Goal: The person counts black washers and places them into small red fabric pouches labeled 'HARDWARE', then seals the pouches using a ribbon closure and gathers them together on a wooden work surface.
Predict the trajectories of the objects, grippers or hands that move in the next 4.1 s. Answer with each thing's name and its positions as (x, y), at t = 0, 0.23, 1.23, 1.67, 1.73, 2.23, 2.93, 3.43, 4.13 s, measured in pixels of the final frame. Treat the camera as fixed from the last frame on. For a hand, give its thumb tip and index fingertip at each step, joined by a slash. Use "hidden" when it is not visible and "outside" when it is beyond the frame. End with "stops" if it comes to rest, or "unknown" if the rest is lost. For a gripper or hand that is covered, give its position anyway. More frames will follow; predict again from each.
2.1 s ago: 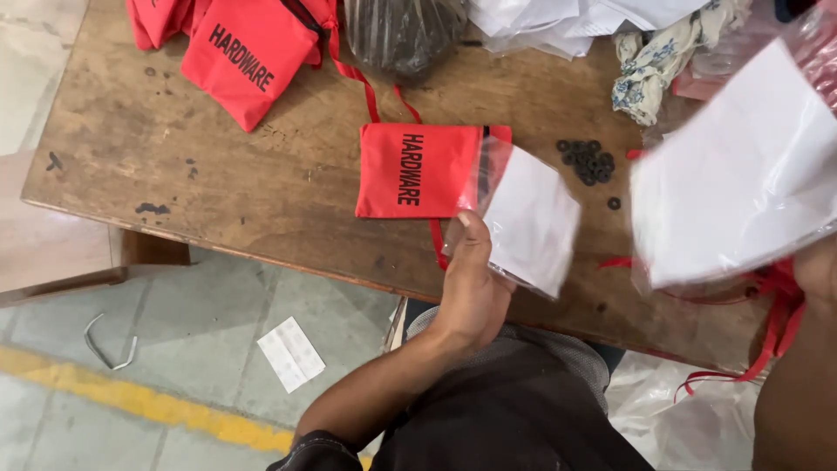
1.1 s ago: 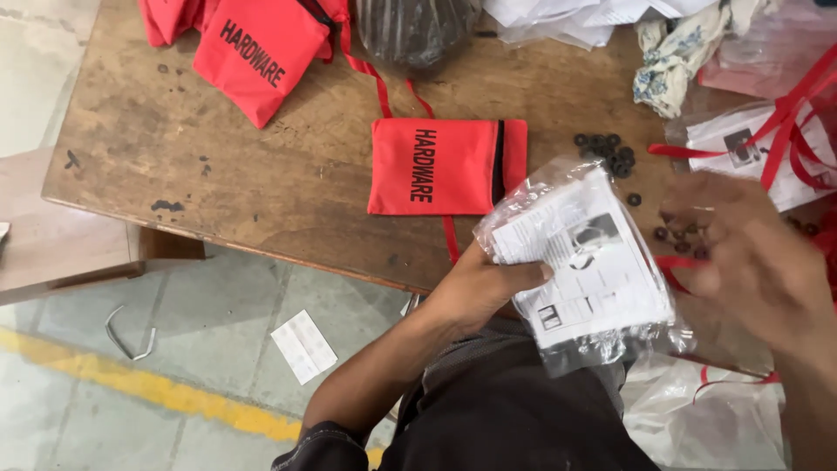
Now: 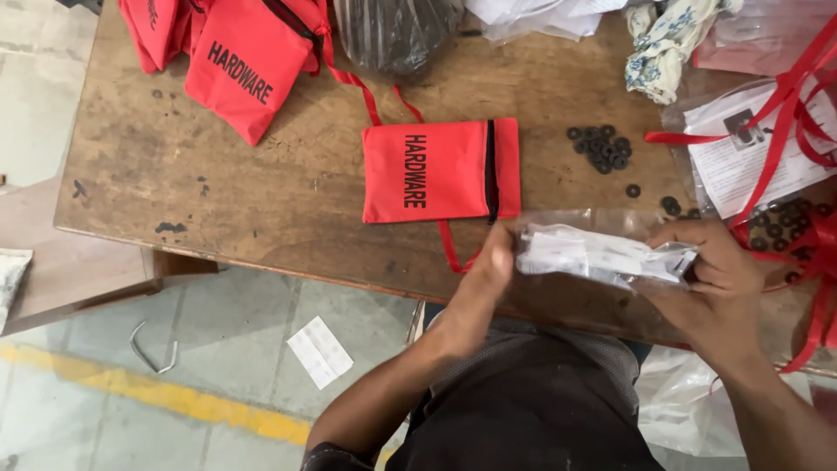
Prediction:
clear packet with printed instruction sheet: (604, 254) (594, 274) (557, 202) (534, 218) (531, 219) (522, 213) (525, 215) (526, 229) hidden
left hand: (524, 249)/(544, 228) (556, 253)/(540, 234) (496, 174)/(491, 166) (486, 174)/(483, 165) (487, 174)/(485, 166) (486, 176)/(481, 168) (488, 178)/(484, 170) (493, 199)/(486, 177) (499, 204)/(496, 188)
right hand: (636, 278)/(654, 246) (613, 299)/(638, 257) (572, 184)/(579, 151) (535, 206)/(528, 176) (533, 205)/(527, 174) (523, 215)/(518, 201) (516, 202)/(513, 183) (523, 211)/(506, 184) (507, 210)/(498, 184)

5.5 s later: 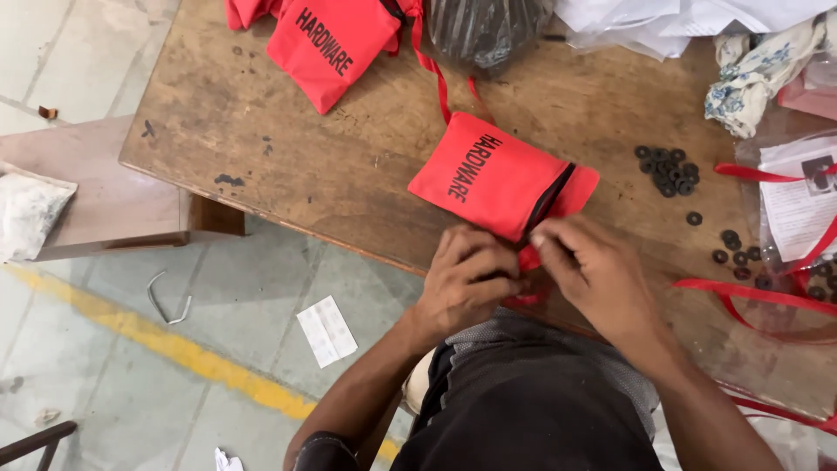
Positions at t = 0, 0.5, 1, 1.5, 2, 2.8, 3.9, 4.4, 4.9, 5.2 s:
red HARDWARE pouch: (504, 181) (498, 180) (504, 201) (514, 280) outside outside hidden hidden hidden hidden
clear packet with printed instruction sheet: (802, 199) (802, 199) (802, 199) (802, 199) (802, 199) (786, 220) (595, 113) stops
left hand: (508, 290)/(517, 290) (522, 271)/(525, 249) (503, 293)/(496, 270) (528, 291)/(505, 230) (579, 298)/(590, 270) (571, 288)/(582, 262) (571, 287)/(581, 262) (559, 248)/(565, 230) (554, 198)/(579, 191) (549, 192)/(578, 188)
right hand: (547, 236)/(550, 225) (538, 233)/(533, 233) (574, 218)/(585, 173) (595, 316)/(598, 271) outside (800, 200)/(770, 143) unknown

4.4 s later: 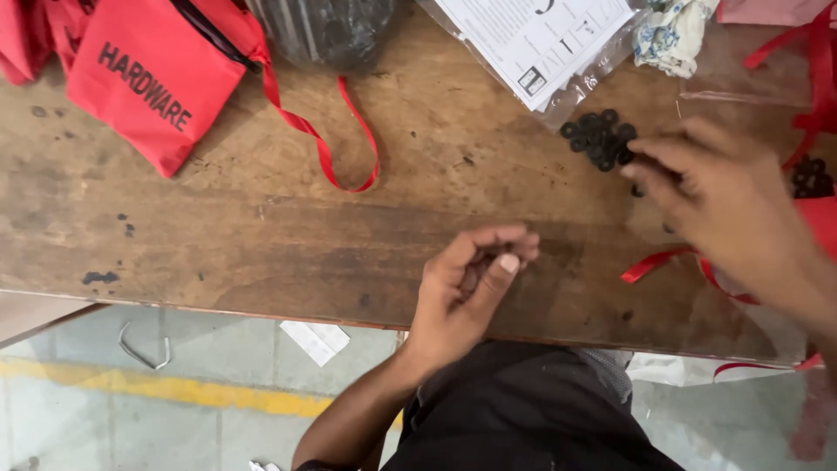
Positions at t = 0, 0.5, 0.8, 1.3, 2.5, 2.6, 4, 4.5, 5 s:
handful of black washers: hidden hidden (601, 212) (529, 214) (520, 213) (518, 214) (527, 217) stops
left hand: (516, 267)/(523, 237) (495, 212)/(532, 177) (487, 206)/(531, 173) (453, 189)/(543, 176) (441, 194)/(532, 176) stops
right hand: (642, 174)/(638, 145) (627, 207)/(620, 182) (610, 231)/(612, 204) (610, 253)/(591, 229) (592, 185)/(597, 169) (596, 185)/(601, 175) (587, 215)/(578, 193) (623, 194)/(624, 178) (614, 184)/(599, 178)

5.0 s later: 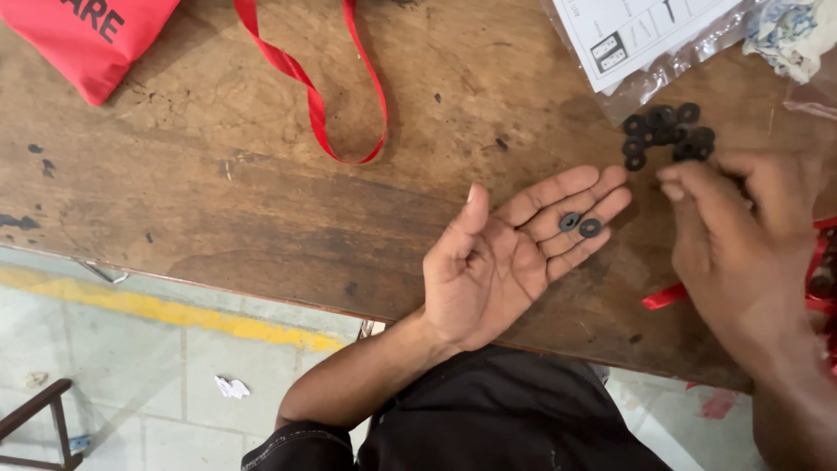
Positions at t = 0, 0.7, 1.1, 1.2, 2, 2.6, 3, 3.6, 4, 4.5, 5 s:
handful of black washers: (579, 225) (595, 227) (594, 224) (594, 222) (591, 227) (598, 227) (591, 223) (582, 225) (586, 227) (583, 226) (574, 230)
left hand: (473, 179)/(593, 170) (481, 184)/(604, 184) (479, 183)/(603, 178) (478, 183)/(601, 178) (482, 187)/(604, 185) (486, 188)/(605, 189) (478, 189)/(599, 185) (472, 186)/(592, 177) (472, 191)/(596, 178) (470, 190)/(590, 178) (463, 190)/(587, 177)
right hand: (684, 189)/(669, 181) (735, 198)/(733, 176) (691, 184)/(711, 147) (694, 180)/(712, 151) (714, 253)/(704, 216) (720, 161)/(739, 124) (733, 181)/(736, 162) (708, 247)/(706, 221) (705, 178)/(723, 146) (691, 215)/(694, 204) (596, 299)/(590, 270)

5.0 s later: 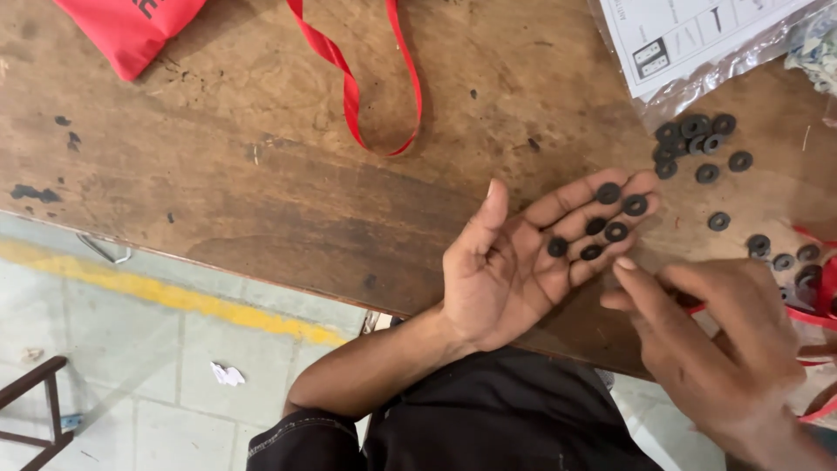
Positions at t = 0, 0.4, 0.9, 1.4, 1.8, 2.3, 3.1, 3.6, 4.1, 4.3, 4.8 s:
red HARDWARE pouch: (128, 24) (128, 24) (128, 24) (128, 24) (128, 24) (128, 24) outside (471, 198) (588, 290) (588, 298) (579, 283)
handful of black washers: (602, 225) (600, 225) (604, 226) (605, 231) (596, 245) (619, 253) (633, 229) (610, 322) (590, 323) hidden hidden
left hand: (492, 177)/(616, 174) (493, 179)/(619, 176) (492, 181)/(620, 178) (498, 183)/(624, 179) (542, 200)/(591, 260) (576, 266)/(642, 245) outside (506, 263)/(509, 235) (529, 310)/(547, 277) (501, 324)/(528, 286) (505, 314)/(527, 270)
right hand: (615, 297)/(614, 266) (567, 315)/(558, 260) (566, 298)/(590, 242) (587, 280)/(616, 219) (715, 225)/(648, 202) (673, 200)/(617, 172) (710, 193)/(635, 179) (716, 276)/(590, 260) (824, 267)/(565, 219) outside/(520, 193) outside/(535, 169)

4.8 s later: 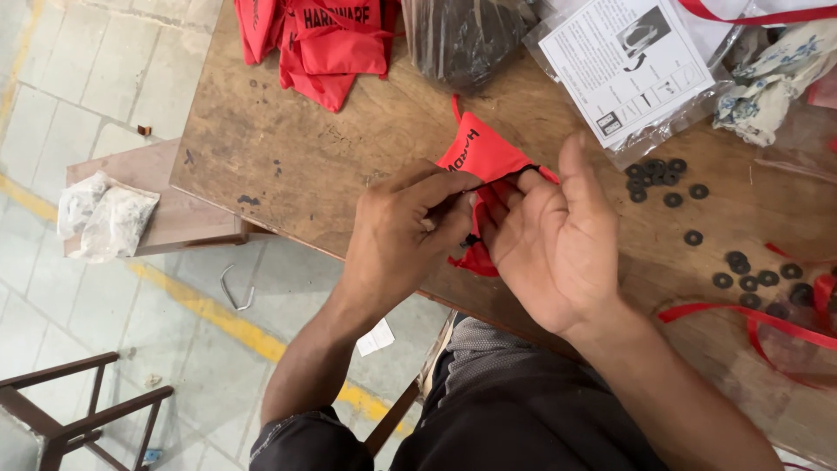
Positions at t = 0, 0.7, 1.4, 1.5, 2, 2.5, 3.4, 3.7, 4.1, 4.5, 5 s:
red HARDWARE pouch: (490, 177) (485, 182) (405, 210) stops
clear packet with printed instruction sheet: (625, 65) (625, 65) (593, 111) (573, 106) (466, 149) (509, 182) (530, 177) (538, 157) (531, 169) (561, 159) (580, 191)
clear packet with printed instruction sheet: hidden hidden outside outside outside (592, 17) (502, 278) (536, 195) (485, 224) (549, 255) (558, 283)
left hand: (462, 203)/(470, 178) (505, 212)/(507, 196) (541, 182)/(556, 121) (562, 193)/(560, 119) (436, 148)/(421, 122) (435, 165)/(454, 149) (500, 223)/(516, 193) (506, 216)/(521, 197) (551, 262)/(555, 213) (521, 246)/(547, 232) (551, 256)/(578, 247)
right hand: (580, 141)/(480, 150) (637, 102)/(719, 32) (630, 146)/(613, 113) (627, 148)/(614, 129) outside (671, 27)/outside (628, 253)/(634, 205) (679, 207)/(695, 192) (523, 219)/(524, 197) (524, 267)/(512, 238) (693, 227)/(713, 198)

